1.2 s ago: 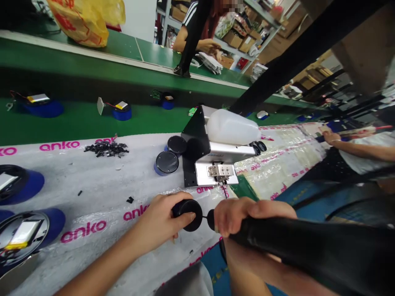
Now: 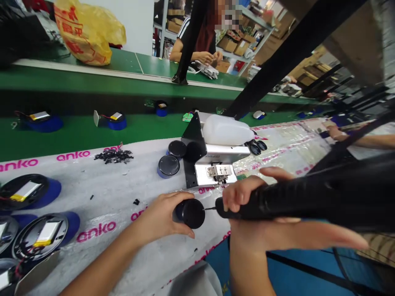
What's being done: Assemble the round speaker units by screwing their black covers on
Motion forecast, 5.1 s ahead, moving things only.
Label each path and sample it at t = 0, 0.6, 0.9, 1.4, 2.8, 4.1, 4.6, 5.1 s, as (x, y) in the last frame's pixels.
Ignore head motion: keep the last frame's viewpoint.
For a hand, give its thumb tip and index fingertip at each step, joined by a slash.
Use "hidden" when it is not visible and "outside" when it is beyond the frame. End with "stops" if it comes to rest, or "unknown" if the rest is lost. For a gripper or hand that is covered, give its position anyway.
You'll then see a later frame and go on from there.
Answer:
black electric screwdriver: (302, 200) (262, 191) (272, 203) (321, 161) (314, 244) hidden hidden (228, 190)
round blue speaker unit: hidden hidden hidden hidden hidden outside outside (166, 225)
left hand: (196, 238)/(198, 198) (197, 236)/(199, 200) (198, 237)/(198, 200) (193, 229)/(199, 192) (189, 223)/(195, 199) unknown
right hand: (377, 228)/(263, 169) (273, 219)/(217, 177) (280, 232)/(227, 178) (324, 175)/(270, 150) (343, 271)/(296, 218) unknown

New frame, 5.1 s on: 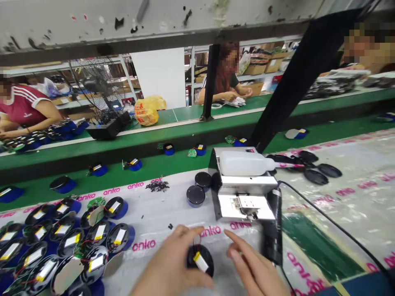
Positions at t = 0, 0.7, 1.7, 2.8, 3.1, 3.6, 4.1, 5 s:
round blue speaker unit: (199, 261) (198, 264) (200, 265) (203, 264) (206, 261) (212, 255) (210, 255) (209, 250)
left hand: (207, 280)/(206, 229) (171, 191)/(174, 194) (191, 214)/(191, 222) (195, 225)/(199, 233) (195, 285)/(206, 229) (216, 275)/(218, 230) (205, 244)/(214, 232) (205, 245)/(215, 236)
right hand: (234, 252)/(225, 232) (205, 246)/(195, 231) (198, 233)/(191, 221) (202, 244)/(195, 222) (213, 255)/(199, 230) (211, 261)/(210, 244) (206, 263)/(208, 241) (207, 258)/(204, 233)

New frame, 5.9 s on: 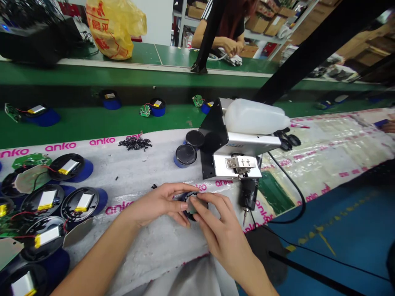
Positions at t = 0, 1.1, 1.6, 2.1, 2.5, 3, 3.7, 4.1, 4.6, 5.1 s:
round blue speaker unit: (191, 206) (194, 204) (194, 202) (193, 201) (193, 199) (194, 197) (191, 199) (192, 200) (189, 199) (188, 198)
round black cover: hidden hidden (294, 139) (301, 179) (239, 210) (242, 232) (214, 211) (212, 209) (196, 203) (193, 198)
left hand: (195, 207)/(202, 191) (209, 203)/(199, 194) unknown
right hand: (201, 215)/(190, 198) (209, 216)/(204, 204) (295, 133)/(300, 131) (312, 194)/(300, 184) (241, 224)/(239, 195) (272, 219)/(230, 194) (208, 220)/(216, 204) (207, 218)/(211, 194) (197, 217)/(194, 184) (192, 217)/(185, 181)

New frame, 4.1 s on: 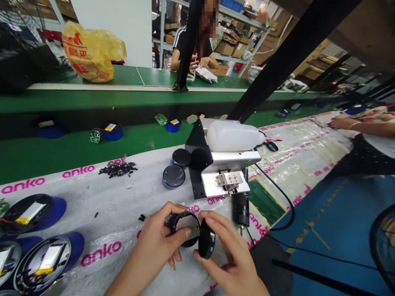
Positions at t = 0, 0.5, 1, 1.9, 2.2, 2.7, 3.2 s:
black electric screwdriver: (242, 204) (242, 204) (242, 204) (242, 204) (257, 193) outside (370, 253)
round black cover: (206, 238) (189, 233) (185, 228) (187, 230) stops
left hand: (193, 226)/(186, 217) (186, 223)/(185, 214) (179, 221)/(186, 214) (189, 222)/(191, 216) (193, 219)/(189, 211) (191, 219)/(188, 211) (194, 224)/(191, 212)
right hand: (203, 249)/(203, 221) (192, 249)/(185, 211) (186, 250)/(175, 208) (256, 191)/(261, 184) (267, 190)/(251, 182) unknown

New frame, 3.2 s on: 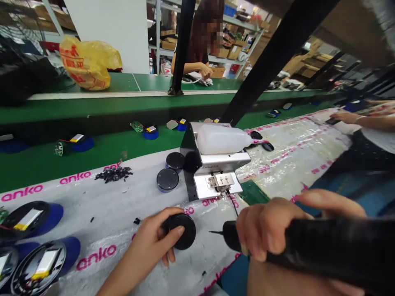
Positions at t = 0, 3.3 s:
left hand: (186, 226)/(184, 215) (190, 249)/(190, 213)

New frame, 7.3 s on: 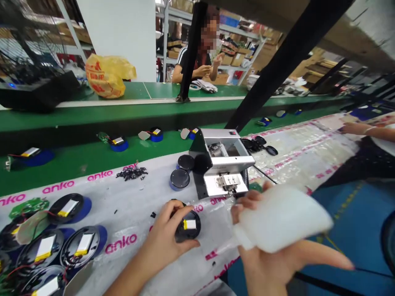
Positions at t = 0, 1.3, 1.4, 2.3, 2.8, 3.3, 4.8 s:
white plastic glue bottle: (284, 218) (385, 201) (351, 188) (232, 143) stops
left hand: (190, 239)/(193, 209) (186, 224)/(186, 204) (181, 217)/(184, 202) (148, 191)/(151, 184) (141, 177)/(143, 176) (144, 177)/(148, 178) (178, 220)/(175, 215)
right hand: (321, 249)/(255, 179) (386, 225)/(323, 138) unknown

